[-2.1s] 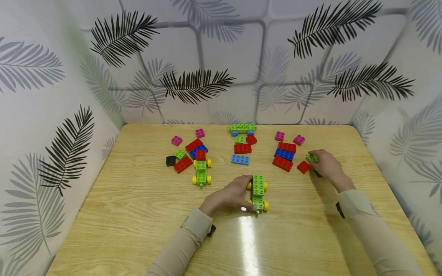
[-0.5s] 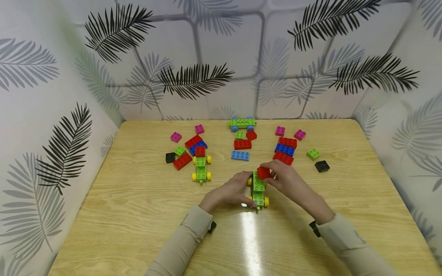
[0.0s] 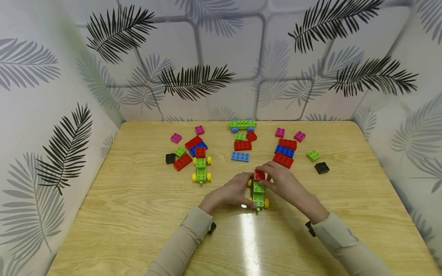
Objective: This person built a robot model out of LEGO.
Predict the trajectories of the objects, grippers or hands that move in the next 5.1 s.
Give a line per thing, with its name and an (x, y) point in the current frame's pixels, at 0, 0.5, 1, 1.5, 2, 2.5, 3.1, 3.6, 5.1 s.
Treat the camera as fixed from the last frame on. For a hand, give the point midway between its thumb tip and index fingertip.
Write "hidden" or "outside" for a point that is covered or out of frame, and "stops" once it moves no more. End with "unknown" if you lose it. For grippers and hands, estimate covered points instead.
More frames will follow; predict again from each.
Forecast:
green LEGO car base with yellow wheels: (259, 191) (259, 191) (258, 192) (258, 192) (258, 192) (258, 192) (258, 191) (259, 188) (262, 167)
small red square LEGO brick: (259, 175) (259, 174) (260, 174) (259, 175) (258, 175) (258, 175) (259, 174) (260, 170) (265, 150)
right hand: (256, 174) (256, 173) (256, 173) (256, 173) (256, 174) (256, 174) (255, 174) (257, 170) (261, 151)

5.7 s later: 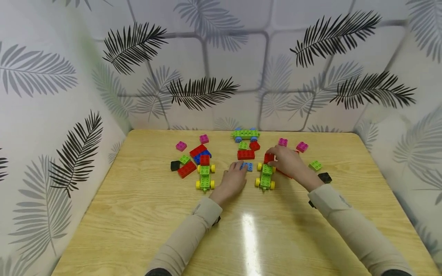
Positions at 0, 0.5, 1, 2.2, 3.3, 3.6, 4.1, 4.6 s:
light blue flat LEGO plate: (247, 166) (246, 173) (248, 182) (249, 196) (244, 195) stops
red 2x4 LEGO brick: (285, 173) (285, 173) (285, 168) (286, 183) (255, 194) stops
left hand: (246, 169) (244, 175) (243, 179) (247, 192) stops
right hand: (265, 158) (269, 154) (280, 166) (280, 181) (250, 192) stops

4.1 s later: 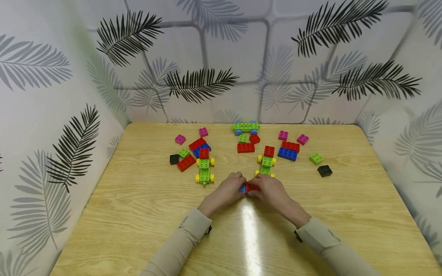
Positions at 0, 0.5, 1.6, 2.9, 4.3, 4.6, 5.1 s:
left hand: (245, 186) (245, 186) (244, 186) (244, 187) (245, 187) (245, 187) (216, 154)

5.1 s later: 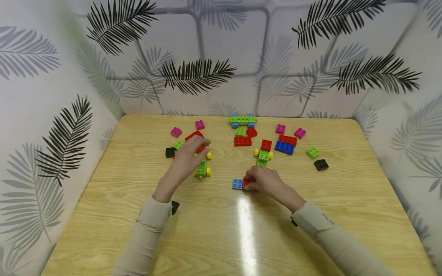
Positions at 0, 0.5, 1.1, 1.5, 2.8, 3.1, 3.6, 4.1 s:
red 2x4 LEGO brick: (183, 156) (183, 156) (187, 155) (188, 150) (241, 183) stops
left hand: (213, 148) (189, 149) (191, 152) (195, 148) (241, 180) stops

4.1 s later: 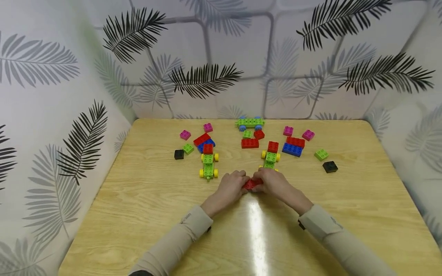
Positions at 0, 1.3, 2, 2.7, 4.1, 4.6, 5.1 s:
green LEGO car base with yellow wheels and red top brick: (209, 164) (209, 164) (208, 167) (214, 178) (219, 185) stops
red 2x4 LEGO brick: (257, 183) (252, 183) (252, 184) (247, 171) hidden hidden hidden
red 2x4 LEGO brick: (248, 185) (239, 185) (239, 184) (235, 168) (224, 165) stops
left hand: (247, 182) (240, 168) (215, 150) (221, 159) (226, 164) stops
right hand: (251, 183) (249, 183) (247, 182) (236, 167) (225, 163) stops

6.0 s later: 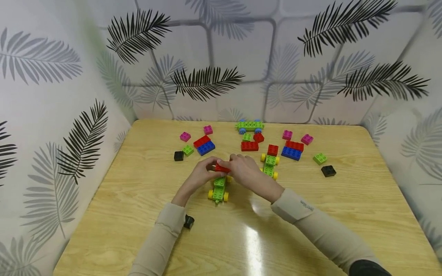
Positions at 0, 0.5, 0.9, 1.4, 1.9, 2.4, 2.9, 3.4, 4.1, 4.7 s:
green LEGO car base with yellow wheels: (269, 166) (269, 166) (268, 171) (262, 179) (258, 183) (256, 184) stops
small red square LEGO brick: (272, 150) (272, 150) (269, 153) (264, 161) (258, 168) (258, 169) hidden hidden hidden hidden
red 2x4 LEGO brick: (222, 168) (226, 166) (227, 164) (228, 163) (231, 162) stops
right hand: (224, 165) (256, 145) (263, 153) (258, 161) (254, 162) stops

